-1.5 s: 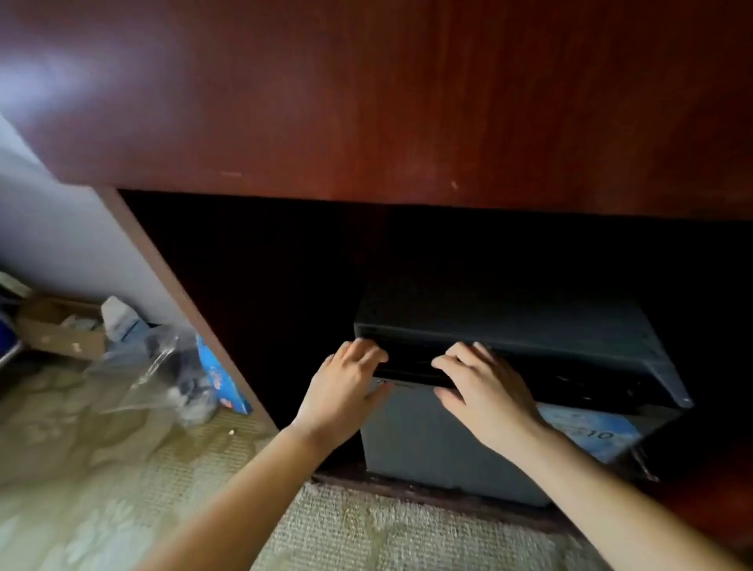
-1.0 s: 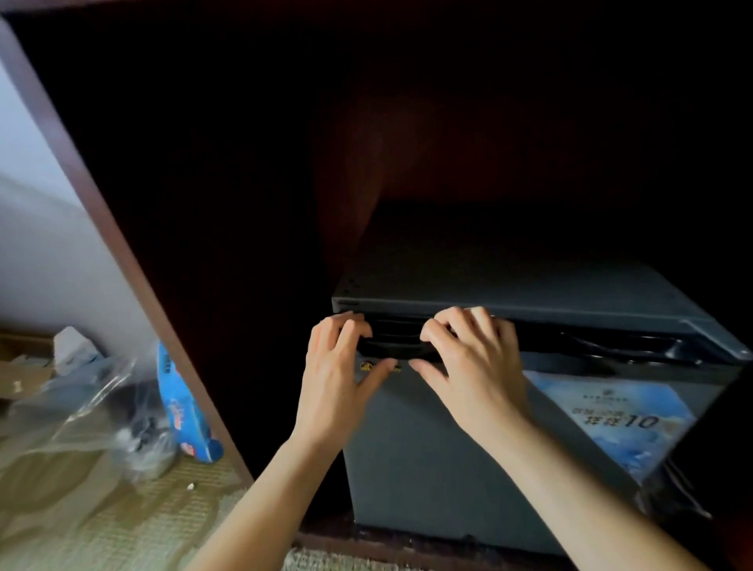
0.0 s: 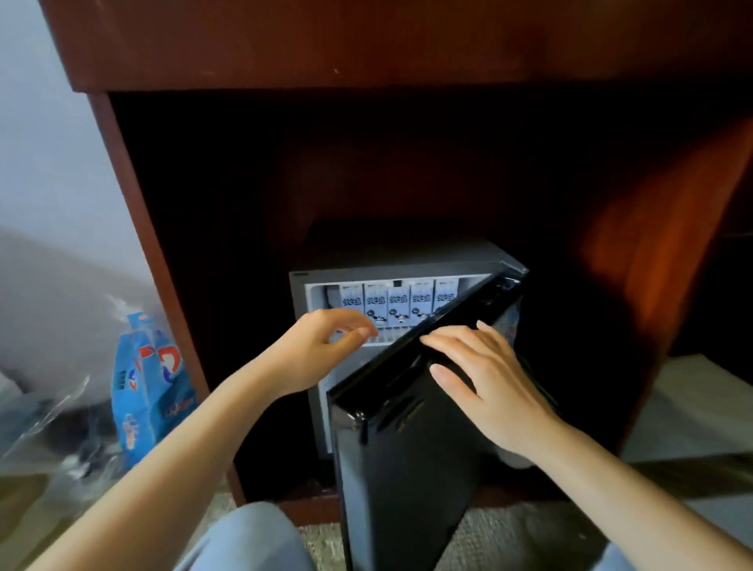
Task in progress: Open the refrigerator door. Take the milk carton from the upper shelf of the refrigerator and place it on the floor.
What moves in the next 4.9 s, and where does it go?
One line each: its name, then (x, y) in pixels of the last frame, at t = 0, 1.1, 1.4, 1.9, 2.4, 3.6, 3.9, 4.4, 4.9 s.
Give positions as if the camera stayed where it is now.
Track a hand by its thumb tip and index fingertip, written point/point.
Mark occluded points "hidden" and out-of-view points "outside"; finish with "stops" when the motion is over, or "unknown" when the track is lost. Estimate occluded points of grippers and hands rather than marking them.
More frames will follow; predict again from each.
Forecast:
mini fridge door: (429, 430) (568, 474) (584, 457) (584, 440) (608, 413) stops
small blue milk carton: (352, 303) (352, 303) (352, 303) (352, 303) (352, 303) (352, 303) (355, 308) (353, 308) (353, 319)
small blue milk carton: (375, 303) (375, 303) (375, 303) (375, 303) (375, 303) (375, 303) (373, 306) (376, 309) (378, 321)
left hand: (369, 328)/(380, 334) (629, 329)/(620, 302) (654, 321)/(641, 296) (660, 317)/(645, 291) (569, 337)/(559, 326) (360, 319)/(351, 283) (355, 312)/(344, 278) (357, 308)/(341, 284) (356, 317)/(348, 303)
right hand: (432, 363)/(415, 338) (726, 365)/(690, 348) (728, 347)/(716, 335) (706, 363)/(734, 346) (625, 333)/(629, 305) (383, 325)/(379, 287) (374, 315)/(375, 279) (377, 326)/(378, 298) (373, 338)/(378, 313)

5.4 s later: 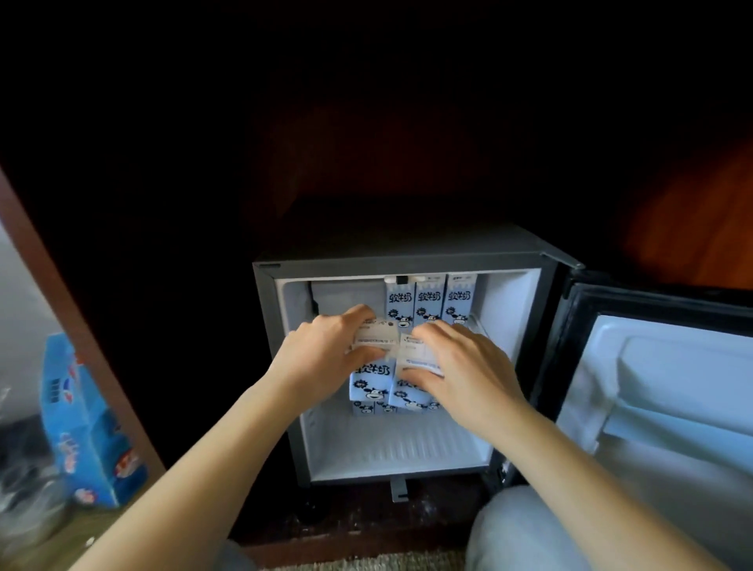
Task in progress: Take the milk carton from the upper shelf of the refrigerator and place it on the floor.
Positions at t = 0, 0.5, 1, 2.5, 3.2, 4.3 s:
small blue milk carton: (373, 363) (555, 441) outside outside outside outside
small blue milk carton: (415, 372) (653, 471) outside outside outside outside
left hand: (386, 345)/(378, 311) (577, 420)/(556, 385) outside outside outside (421, 342)/(418, 317)
right hand: (391, 365)/(403, 330) (600, 433)/(613, 407) outside outside outside (459, 340)/(455, 332)

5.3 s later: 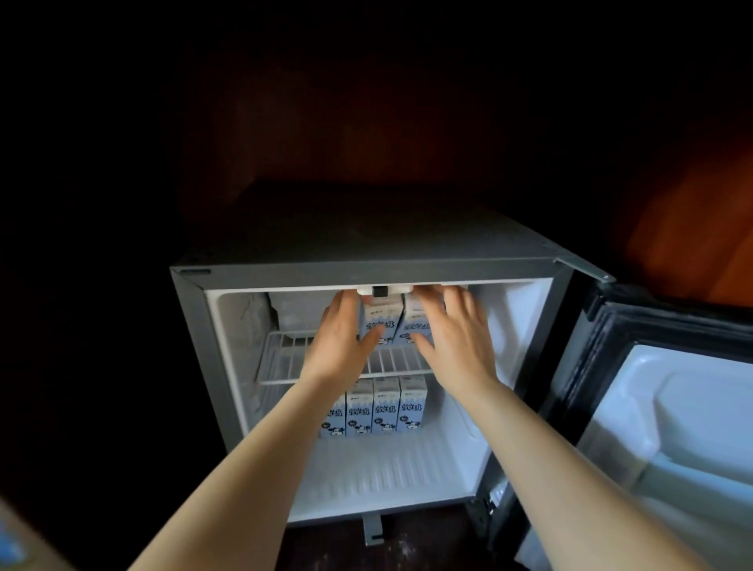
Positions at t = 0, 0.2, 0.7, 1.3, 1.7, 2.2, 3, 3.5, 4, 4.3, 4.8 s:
small blue milk carton: (382, 319) (385, 321) (393, 338) (467, 384) (663, 535) outside outside outside outside outside outside
small blue milk carton: (415, 319) (418, 337) (430, 341) (541, 413) outside outside outside outside outside outside outside
left hand: (380, 321)/(366, 295) (383, 327)/(364, 304) (390, 362)/(380, 328) (470, 396)/(456, 337) (720, 531)/(685, 442) outside outside outside outside outside outside
right hand: (416, 342)/(418, 295) (412, 368)/(417, 326) (420, 373)/(428, 337) (528, 455)/(549, 398) outside outside outside outside outside outside outside

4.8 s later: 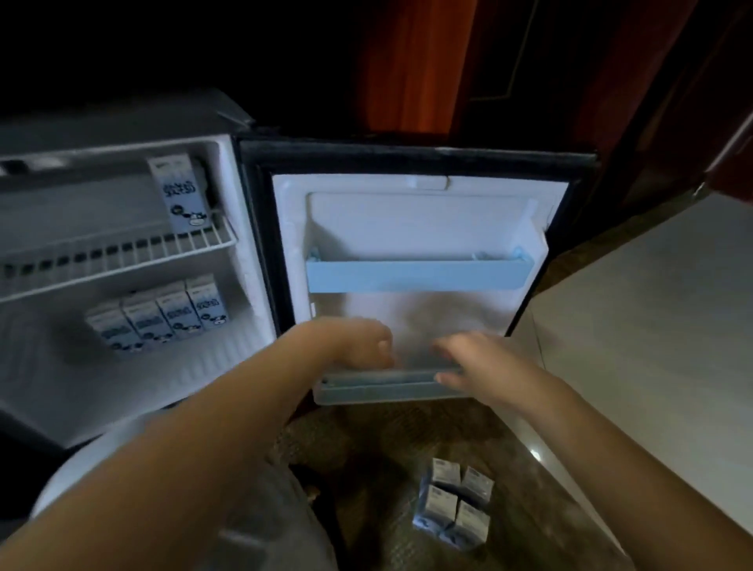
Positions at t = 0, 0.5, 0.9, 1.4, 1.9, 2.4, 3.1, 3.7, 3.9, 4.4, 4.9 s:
small blue milk carton: (181, 193) (181, 193) (181, 193) (172, 200) (189, 196) (171, 208) (231, 231) (462, 296) (502, 331) (504, 409) (480, 439)
left hand: (399, 355)/(389, 351) (184, 257)/(190, 262) (148, 244)/(147, 237) (164, 222)/(141, 188) (183, 209)/(172, 199) (154, 218)/(149, 197) (212, 238)/(211, 201) (441, 306)/(438, 280) (477, 339)/(477, 322) (488, 421)/(492, 410) (455, 494)/(443, 466)
right hand: (428, 371)/(425, 348) (238, 270)/(236, 249) (162, 228)/(166, 213) (163, 196)/(151, 151) (190, 217)/(176, 173) (150, 201)/(162, 175) (206, 223)/(219, 182) (462, 286)/(473, 251) (502, 320)/(509, 288) (501, 405)/(508, 386) (475, 440)/(478, 418)

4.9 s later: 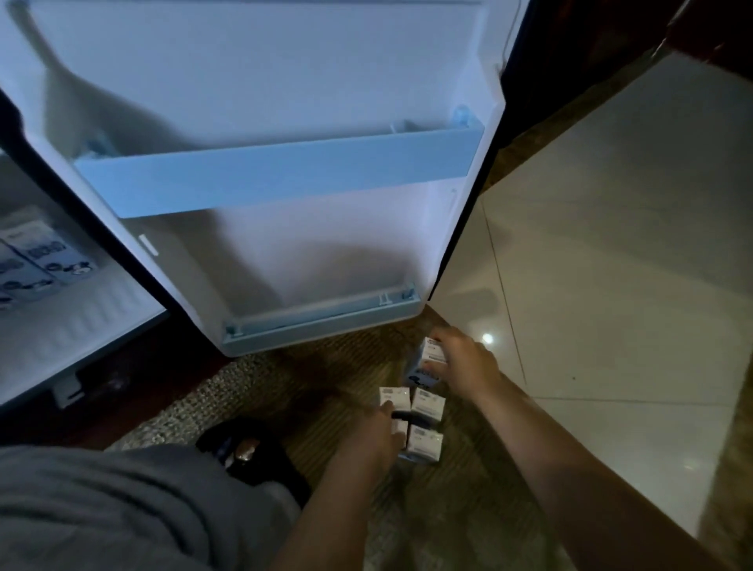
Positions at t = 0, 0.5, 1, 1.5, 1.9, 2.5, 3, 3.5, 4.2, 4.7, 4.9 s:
small blue milk carton: (428, 361) (419, 381) stops
left hand: (402, 426)/(390, 395) (392, 433)/(385, 403) (385, 400)/(381, 405) (299, 349)/(292, 322) outside/(2, 236) outside outside outside outside outside outside
right hand: (422, 365)/(425, 339) (414, 379)/(416, 372) (410, 368)/(412, 369) (318, 325)/(308, 291) (5, 287)/outside outside outside outside outside outside outside

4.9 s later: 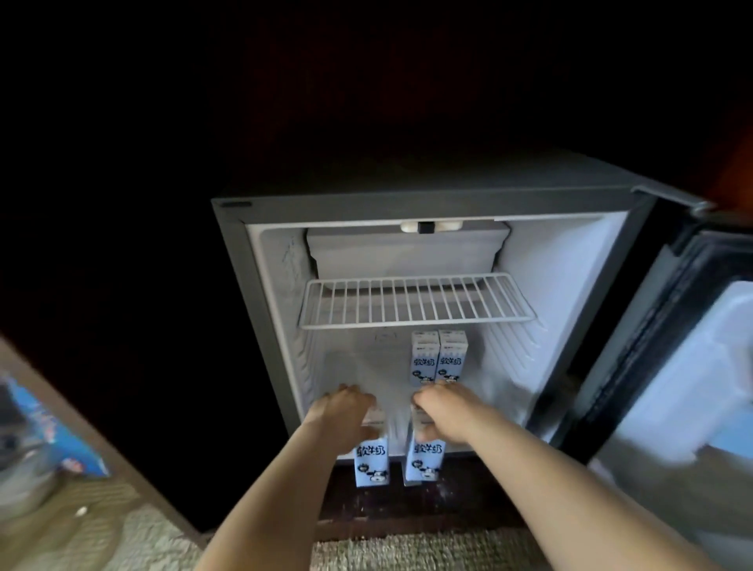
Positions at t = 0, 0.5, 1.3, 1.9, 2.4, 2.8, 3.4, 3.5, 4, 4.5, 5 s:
small blue milk carton: (372, 447) (432, 439) outside outside outside outside outside outside outside outside hidden
small blue milk carton: (425, 445) (519, 447) outside hidden outside outside outside outside outside hidden hidden
left hand: (381, 426)/(375, 399) (458, 412)/(455, 367) outside outside outside outside outside outside outside outside (552, 419)/(526, 420)
right hand: (418, 433)/(421, 419) (498, 436)/(522, 409) outside outside outside outside outside outside outside outside (639, 446)/(612, 405)

